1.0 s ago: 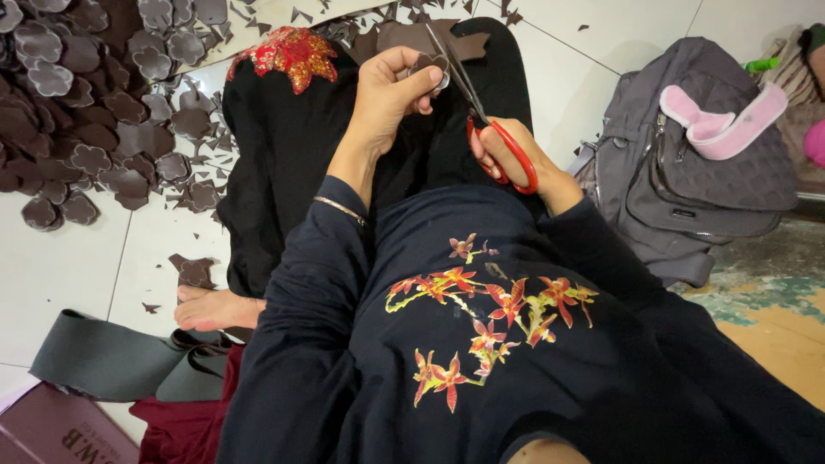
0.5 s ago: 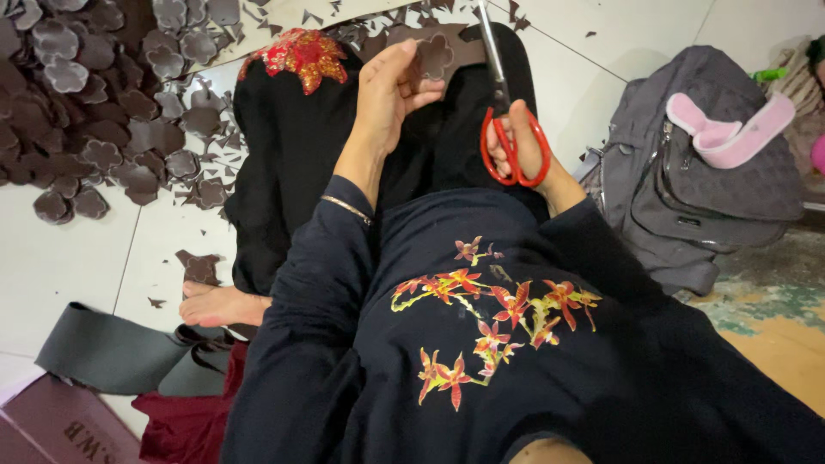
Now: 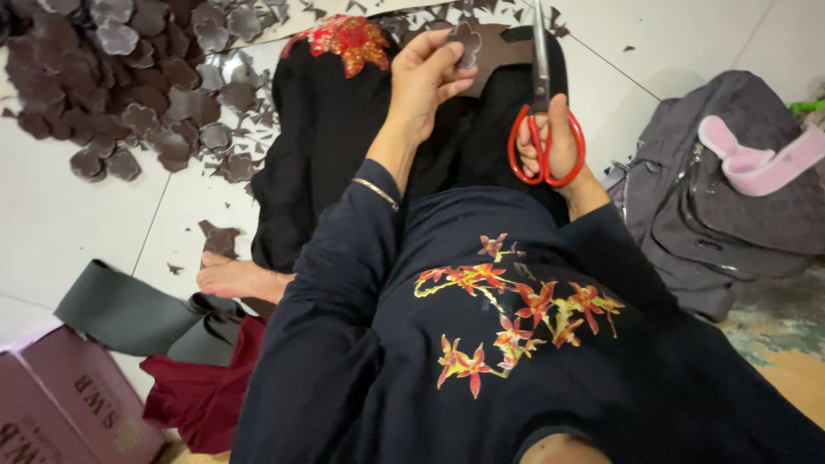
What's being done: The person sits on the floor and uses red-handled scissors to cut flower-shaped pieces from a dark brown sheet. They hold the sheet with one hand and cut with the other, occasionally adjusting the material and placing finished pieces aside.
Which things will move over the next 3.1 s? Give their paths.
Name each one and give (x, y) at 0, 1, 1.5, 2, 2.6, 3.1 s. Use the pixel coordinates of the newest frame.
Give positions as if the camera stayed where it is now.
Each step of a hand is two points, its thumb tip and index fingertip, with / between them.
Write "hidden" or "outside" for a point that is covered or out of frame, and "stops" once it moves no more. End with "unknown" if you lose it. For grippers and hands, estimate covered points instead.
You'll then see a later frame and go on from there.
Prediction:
left hand: (458, 41)/(458, 33) (362, 66)/(383, 68) (562, 215)/(561, 218) (567, 213)/(570, 209) (559, 207)/(563, 204) (548, 212)/(546, 215)

